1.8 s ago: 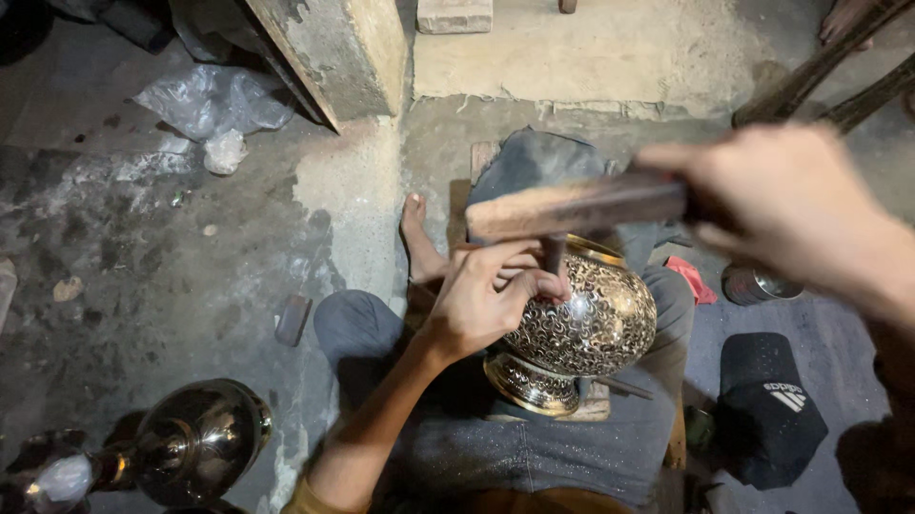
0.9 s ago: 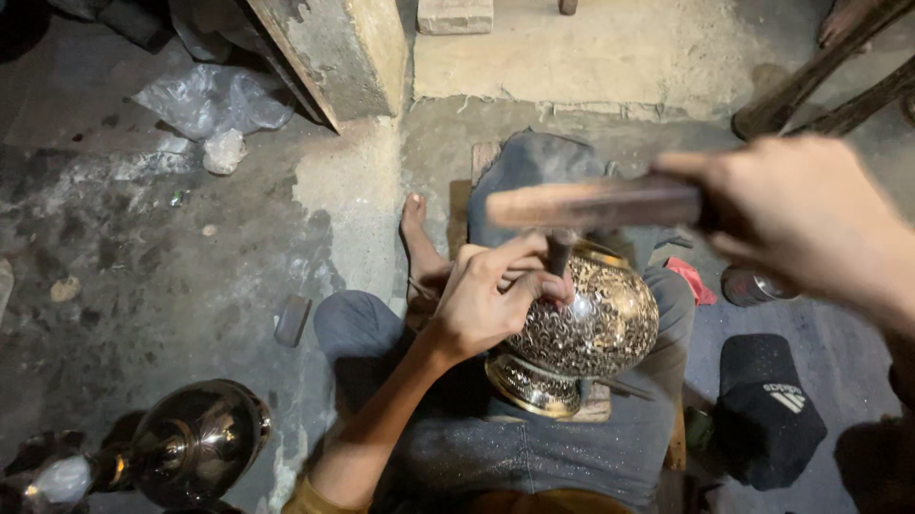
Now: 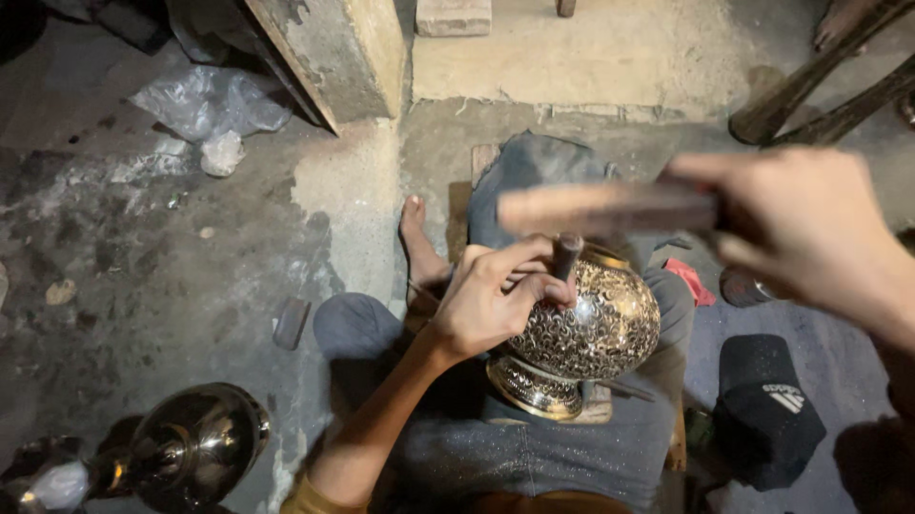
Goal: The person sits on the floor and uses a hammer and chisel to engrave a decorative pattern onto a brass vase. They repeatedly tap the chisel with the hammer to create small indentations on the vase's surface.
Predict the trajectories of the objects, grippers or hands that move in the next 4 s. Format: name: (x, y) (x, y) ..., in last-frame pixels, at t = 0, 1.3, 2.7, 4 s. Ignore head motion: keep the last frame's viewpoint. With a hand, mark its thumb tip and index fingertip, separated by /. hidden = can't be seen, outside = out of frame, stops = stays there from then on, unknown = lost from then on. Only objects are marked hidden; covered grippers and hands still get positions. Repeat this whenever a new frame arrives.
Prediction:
flat wooden mallet stick: (622, 208) (769, 216) (603, 210) (623, 213)
metal chisel with red band: (565, 263) (533, 256) (563, 265) (575, 264)
left hand: (547, 275)/(562, 270) (543, 269)/(549, 249) (555, 272)/(569, 256) (553, 270)/(575, 263)
right hand: (726, 224)/(689, 172) (717, 272)/(761, 237) (686, 211)/(643, 141) (674, 257)/(647, 171)

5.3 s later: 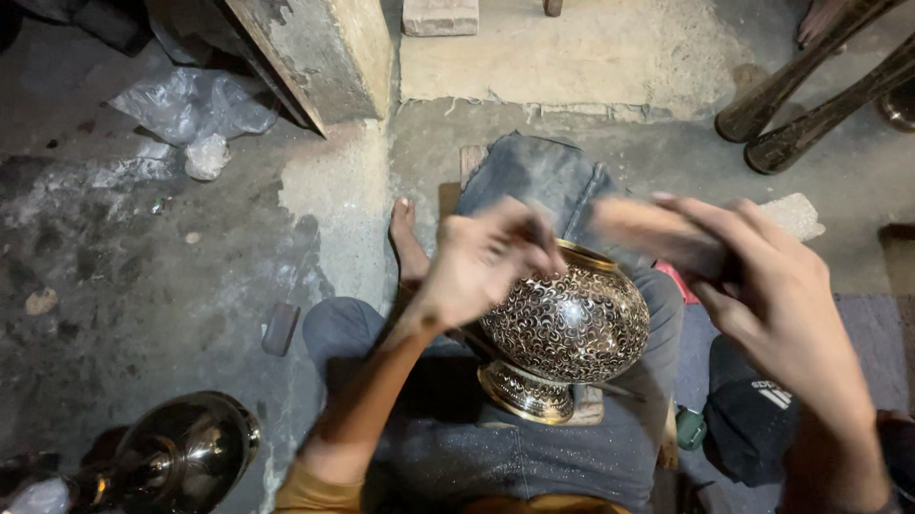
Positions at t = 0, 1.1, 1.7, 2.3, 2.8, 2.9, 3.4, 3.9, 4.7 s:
flat wooden mallet stick: (672, 240) (738, 316) (784, 198) (605, 216) (818, 119) (754, 179) (822, 128) (631, 230) (710, 287)
metal chisel with red band: (540, 243) (471, 212) (575, 260) (574, 267) (574, 261) (573, 262) (574, 262) (570, 272) (468, 207)
left hand: (536, 246)/(553, 237) (492, 225)/(488, 211) (559, 274)/(585, 260) (556, 279)/(580, 255) (554, 278)/(578, 257) (545, 282)/(567, 276) (554, 276)/(575, 260) (549, 278)/(573, 261) (476, 206)/(465, 198)
right hand: (691, 287)/(686, 204) (689, 305)/(712, 296) (727, 267)/(753, 244) (715, 255)/(697, 185) (732, 242)/(714, 185) (720, 241)/(717, 194) (735, 215)/(775, 132) (723, 272)/(675, 198) (649, 333)/(652, 320)

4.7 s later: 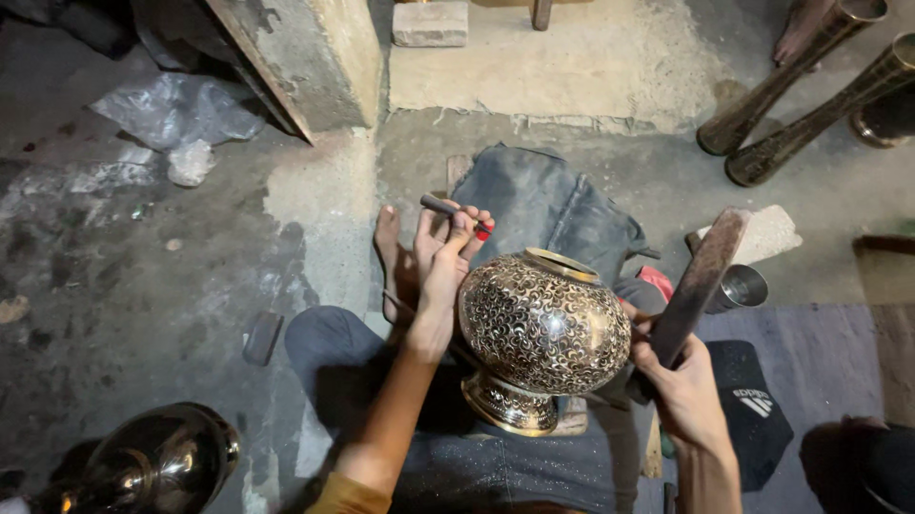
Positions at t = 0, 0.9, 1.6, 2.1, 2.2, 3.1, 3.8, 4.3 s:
flat wooden mallet stick: (693, 297) (757, 274) (676, 249) (654, 260) (723, 236) (672, 260) (779, 107) (599, 218)
metal chisel with red band: (455, 216) (582, 287) (581, 290) (567, 293) (573, 290) (558, 275) (544, 264) (540, 265)
left hand: (463, 215)/(452, 207) (561, 297)/(592, 283) (541, 295)/(579, 281) (533, 297)/(577, 281) (535, 298)/(577, 275) (537, 292)/(570, 273) (523, 284)/(545, 261) (528, 278)/(542, 260)
right hand: (634, 342)/(637, 329) (690, 310)/(710, 262) (744, 298)/(724, 230) (704, 277)/(714, 239) (702, 291)/(714, 224) (703, 305)/(689, 223) (703, 191)/(740, 131) (657, 230)/(641, 178)

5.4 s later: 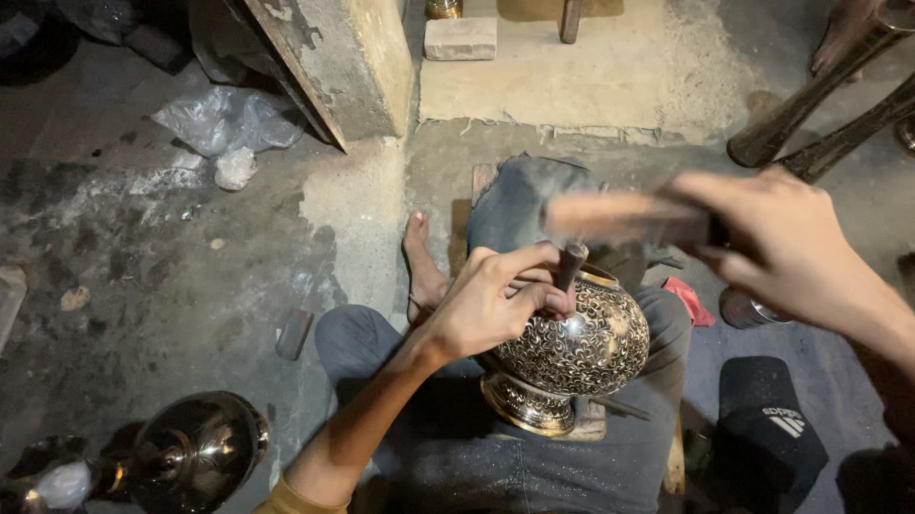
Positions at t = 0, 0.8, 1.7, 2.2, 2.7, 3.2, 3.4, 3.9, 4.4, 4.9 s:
flat wooden mallet stick: (639, 220) (731, 178) (840, 194) (784, 203) (696, 250) (773, 330) (736, 336) (731, 194) (626, 110) (627, 122)
metal chisel with red band: (566, 271) (570, 278) (591, 280) (592, 283) (594, 286) (507, 264) (523, 284) (539, 284) stops
left hand: (554, 288)/(573, 272) (547, 291)/(572, 268) (561, 287)/(582, 278) (563, 289)/(589, 272) (562, 291)/(589, 279) (519, 280)/(522, 265) (530, 305)/(535, 277) (546, 301)/(547, 292) (540, 297)/(550, 290) (531, 298)/(548, 285)
right hand: (706, 252)/(659, 196) (673, 247)/(687, 166) (736, 222)/(769, 181) (739, 241)/(757, 179) (727, 287)/(717, 226) (710, 316)/(727, 320) (677, 344)/(682, 347) (693, 261)/(707, 254) (649, 205)/(637, 161) (670, 215)/(640, 161)

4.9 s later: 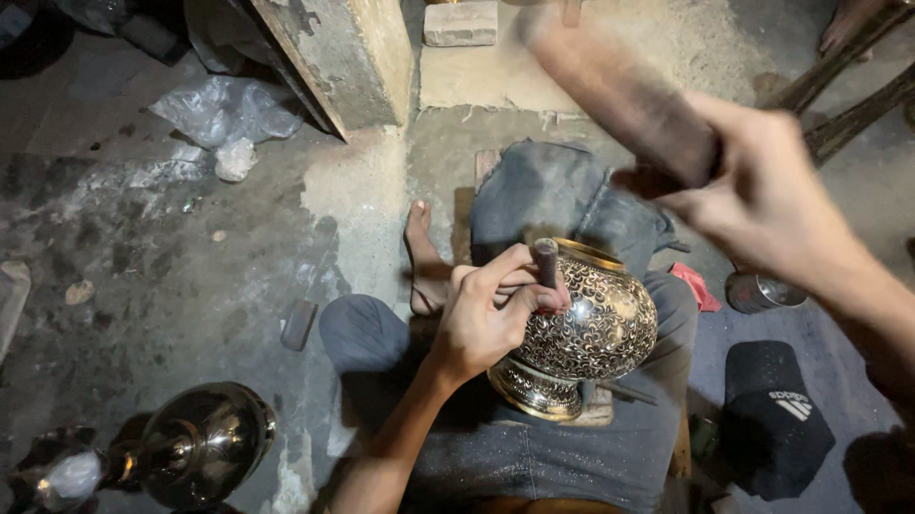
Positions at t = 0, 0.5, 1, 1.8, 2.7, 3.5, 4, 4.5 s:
flat wooden mallet stick: (633, 103) (668, 93) (635, 141) (622, 231) (770, 147) (636, 195) (802, 230) (720, 233)
metal chisel with red band: (548, 267) (550, 270) (555, 274) (563, 281) (570, 287) (567, 280) (544, 272) (592, 293)
left hand: (536, 284)/(553, 271) (542, 288)/(556, 274) (542, 291)/(562, 264) (551, 294)/(565, 285) (558, 303)/(570, 289) (545, 290)/(561, 284) (550, 291)/(554, 277) (573, 303)/(596, 284)
right hand: (677, 197)/(647, 143) (673, 192)/(644, 144) (690, 232)/(647, 183) (707, 259)/(688, 217) (721, 244)/(715, 174) (680, 256)/(667, 188) (729, 266)/(759, 244) (760, 278)/(768, 210)

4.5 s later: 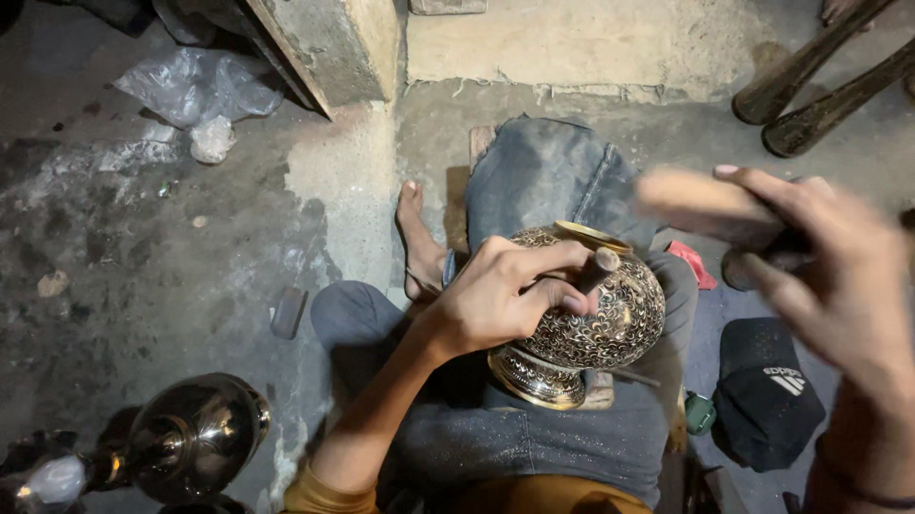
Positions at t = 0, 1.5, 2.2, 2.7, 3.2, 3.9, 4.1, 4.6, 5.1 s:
flat wooden mallet stick: (722, 211) (847, 154) (768, 247) (794, 227) (590, 217) (604, 92) (577, 170) (559, 189) (564, 242)
metal chisel with red band: (593, 276) (569, 275) (499, 241) (525, 282) (530, 278) (532, 276) (531, 276) (536, 282) (541, 287)
left hand: (574, 286)/(597, 267) (553, 287)/(575, 263) (517, 252)/(519, 242) (537, 285)/(542, 281) (538, 278)/(548, 281) (537, 280)/(543, 276) (539, 279)/(545, 275) (543, 285)/(550, 286) (544, 281)/(558, 279)
right hand: (761, 257)/(773, 187) (744, 217)/(771, 137) (739, 295)/(764, 239) (736, 268)/(754, 242) (704, 200)/(670, 156) (657, 195)/(634, 102) (704, 198)/(653, 95) (652, 245)/(611, 141) (682, 241)/(602, 171)

